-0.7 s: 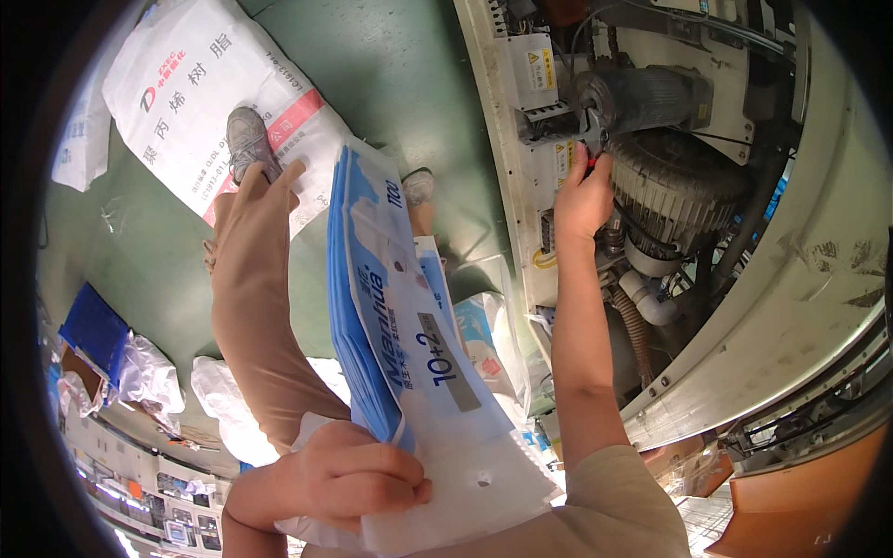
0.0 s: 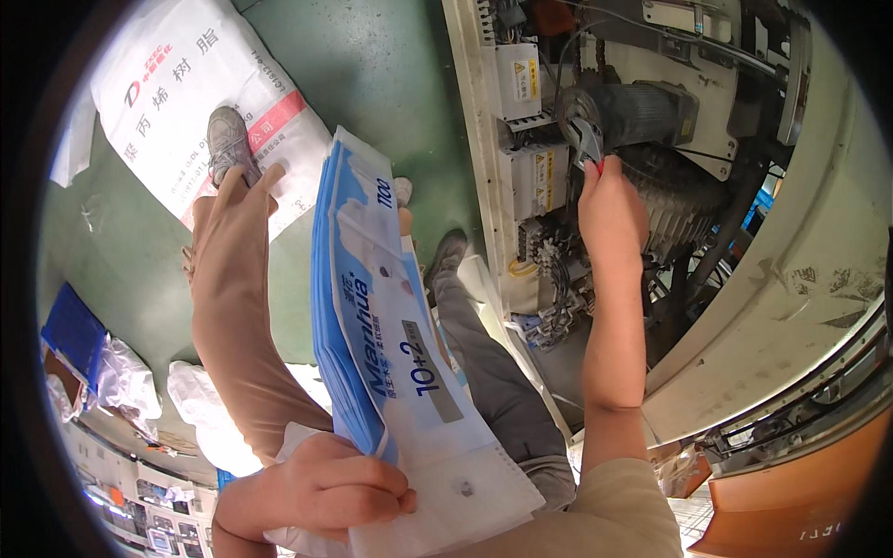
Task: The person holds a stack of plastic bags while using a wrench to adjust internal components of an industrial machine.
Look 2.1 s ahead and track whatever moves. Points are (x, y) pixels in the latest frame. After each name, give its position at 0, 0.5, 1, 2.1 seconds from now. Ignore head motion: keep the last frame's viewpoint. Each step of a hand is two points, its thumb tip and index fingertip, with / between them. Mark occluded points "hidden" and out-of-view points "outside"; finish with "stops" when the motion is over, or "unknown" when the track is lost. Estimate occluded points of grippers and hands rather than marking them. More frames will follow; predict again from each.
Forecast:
stack of blue and white plastic bags: (391, 342) (366, 348) (351, 352) (310, 339)
red-handled adjustable wrench: (592, 156) (600, 150) (597, 124) (601, 123)
left hand: (399, 504)/(399, 510) (386, 518)/(367, 528) (367, 515)/(354, 523) (330, 515)/(302, 526)
right hand: (594, 166)/(608, 180) (596, 158)/(617, 176) (597, 132)/(619, 139) (597, 121)/(629, 136)

